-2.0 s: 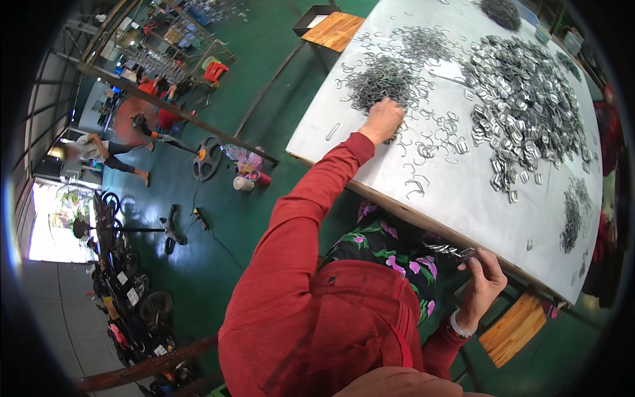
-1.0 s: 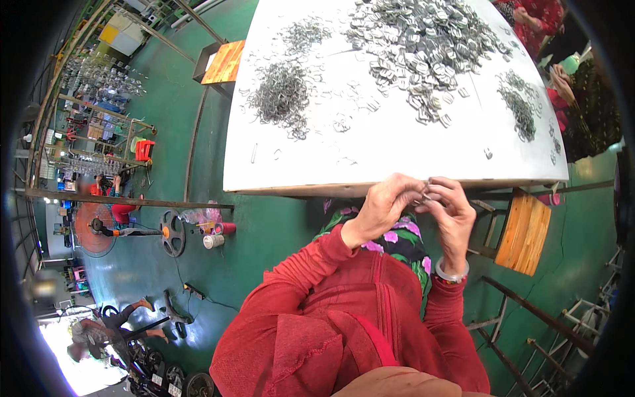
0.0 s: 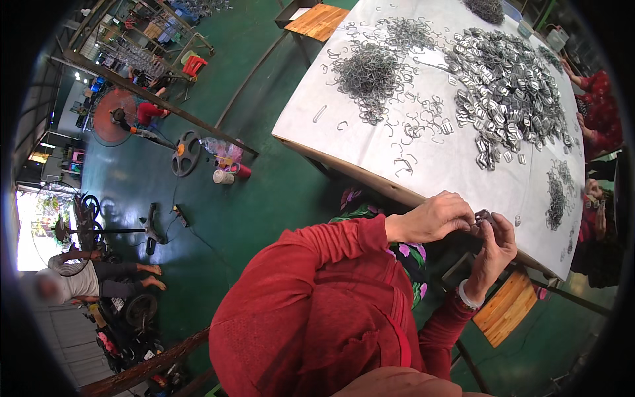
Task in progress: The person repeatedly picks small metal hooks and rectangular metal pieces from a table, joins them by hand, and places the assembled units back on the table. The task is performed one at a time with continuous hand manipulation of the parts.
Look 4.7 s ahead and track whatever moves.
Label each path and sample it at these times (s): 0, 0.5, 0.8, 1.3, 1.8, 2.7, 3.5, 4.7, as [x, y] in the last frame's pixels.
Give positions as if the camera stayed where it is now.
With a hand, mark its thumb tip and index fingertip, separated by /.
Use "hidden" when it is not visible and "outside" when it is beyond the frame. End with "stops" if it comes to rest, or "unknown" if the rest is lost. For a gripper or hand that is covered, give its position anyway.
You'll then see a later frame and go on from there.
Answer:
chain of linked metal buckles and hooks: [480, 219] [447, 221] [449, 213] [449, 217] [450, 225] [463, 229] [469, 224] [455, 222]
left hand: [465, 227]/[468, 222] [410, 151]/[412, 145] [368, 112]/[365, 110] [367, 85]/[366, 86] [438, 179]/[440, 176] [457, 219]/[464, 220] [472, 235]/[473, 231] [389, 88]/[386, 88]
right hand: [486, 222]/[494, 214] [464, 226]/[472, 218] [458, 218]/[462, 210] [457, 219]/[458, 209] [458, 224]/[459, 214] [506, 202]/[506, 193] [506, 176]/[514, 170] [471, 230]/[477, 220]

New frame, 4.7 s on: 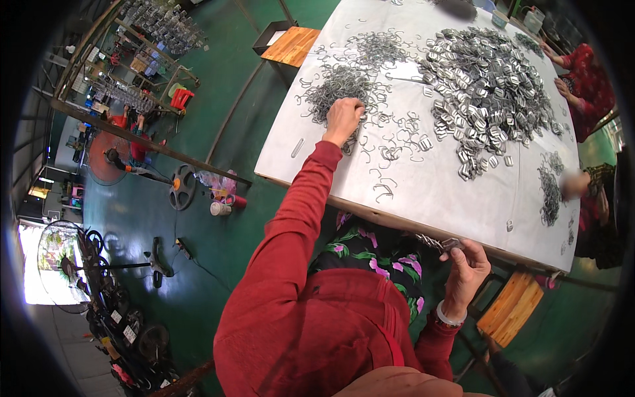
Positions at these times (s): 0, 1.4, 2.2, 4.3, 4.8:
chain of linked metal buckles and hooks: [439, 243] [445, 249] [513, 324] hidden hidden
left hand: [365, 110]/[363, 110] [458, 248]/[461, 241] [480, 247]/[482, 243] [474, 233]/[487, 223] [473, 226]/[487, 209]
right hand: [456, 249]/[462, 238] [452, 247]/[456, 239] [553, 354]/[560, 353] unknown

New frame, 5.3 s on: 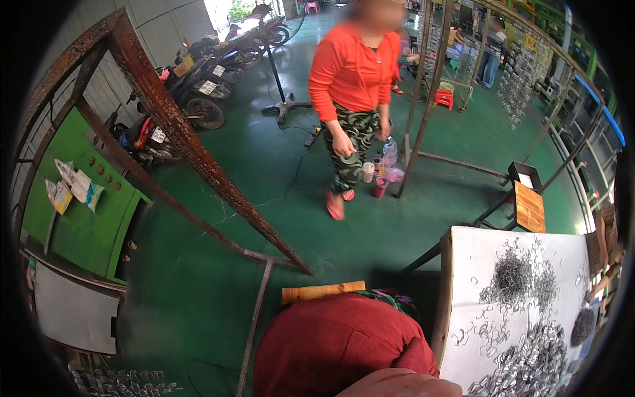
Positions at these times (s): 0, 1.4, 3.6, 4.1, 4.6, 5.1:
left hand: outside [413, 391]/outside [413, 389]/outside [464, 348]/[460, 334] [513, 296]/[513, 295] [497, 310]/[497, 304]

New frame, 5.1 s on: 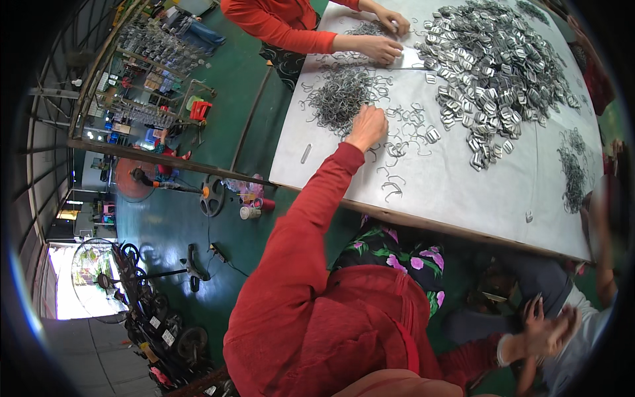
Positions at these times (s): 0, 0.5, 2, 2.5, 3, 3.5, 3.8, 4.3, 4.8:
short chain of metal buckles and hooks: hidden hidden [469, 196] [463, 201] [453, 213] [461, 218] [462, 212] [472, 230] [456, 242]
rectangular metal buckle: hidden hidden [487, 171] [487, 171] [489, 175] [467, 213] [468, 211] [476, 231] hidden
left hand: [382, 120]/[375, 118] [374, 138]/[375, 127] [459, 197]/[461, 194] [460, 195]/[462, 192] [449, 207]/[453, 206] [453, 222]/[454, 219] [440, 199]/[443, 188] [378, 119]/[377, 117] [446, 246]/[450, 241]
right hand: [558, 305]/[566, 296] [487, 163]/[490, 154] [471, 198]/[474, 190] [464, 207]/[469, 197] [487, 178]/[492, 176] [474, 220]/[479, 209] [472, 217]/[477, 207] [478, 235]/[482, 226] [456, 249]/[462, 240]

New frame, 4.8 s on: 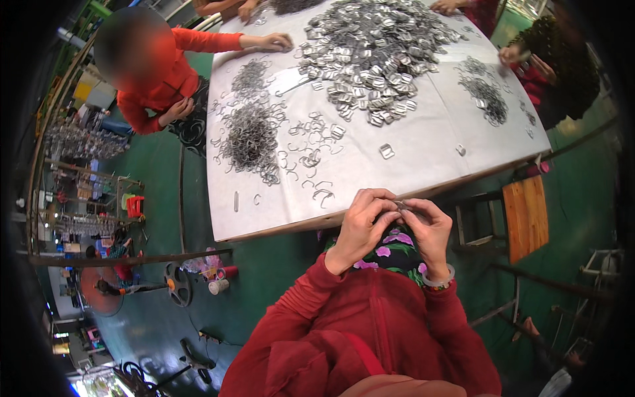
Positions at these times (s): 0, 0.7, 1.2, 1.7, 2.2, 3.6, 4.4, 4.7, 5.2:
short chain of metal buckles and hooks: [399, 205] [394, 215] [405, 196] [402, 206] [405, 202] [399, 217] [391, 224] [402, 225] [412, 213]
rectangular metal buckle: [386, 151] [398, 172] [408, 192] hidden hidden hidden hidden hidden hidden
left hand: [392, 214]/[392, 207] [388, 217]/[389, 213] [398, 210]/[398, 206] [378, 204]/[367, 177] [269, 115]/[269, 114] [391, 220]/[392, 214] [384, 221]/[390, 221] [391, 221]/[393, 220] [405, 219]/[406, 215]
right hand: [404, 212]/[404, 202] [386, 157]/[381, 144] [412, 195]/[413, 183] [415, 202]/[418, 192] [421, 204]/[424, 195] [404, 223]/[406, 213] [396, 122]/[391, 104] [396, 133]/[393, 122] [421, 208]/[423, 194]

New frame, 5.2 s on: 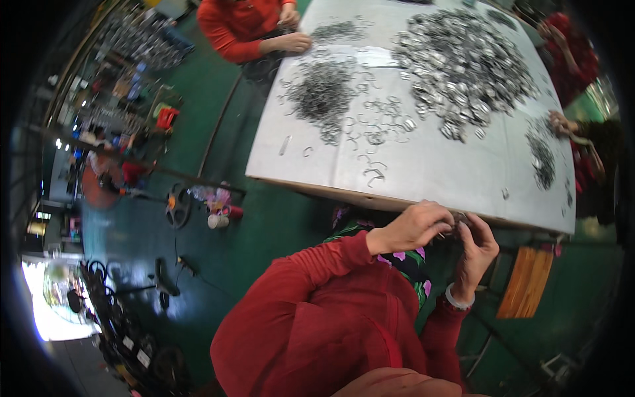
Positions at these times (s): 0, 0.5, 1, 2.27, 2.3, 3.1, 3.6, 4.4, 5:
short chain of metal buckles and hooks: [452, 224] [438, 219] [448, 220] [448, 236] [446, 235] [449, 220] [444, 229] stops
left hand: [445, 227]/[448, 224] [382, 129]/[379, 116] [337, 89]/[326, 77] [373, 173]/[372, 163] [366, 160]/[364, 149] [339, 81]/[327, 66] [323, 99]/[317, 77] [327, 100]/[329, 98] [442, 230]/[444, 225]
right hand: [461, 224]/[468, 212] [454, 228]/[459, 218] [459, 229]/[464, 220] [461, 240]/[468, 229] [462, 240]/[469, 229] [466, 233]/[472, 222] [458, 236]/[466, 225] [454, 235]/[459, 227] [447, 233]/[452, 225]

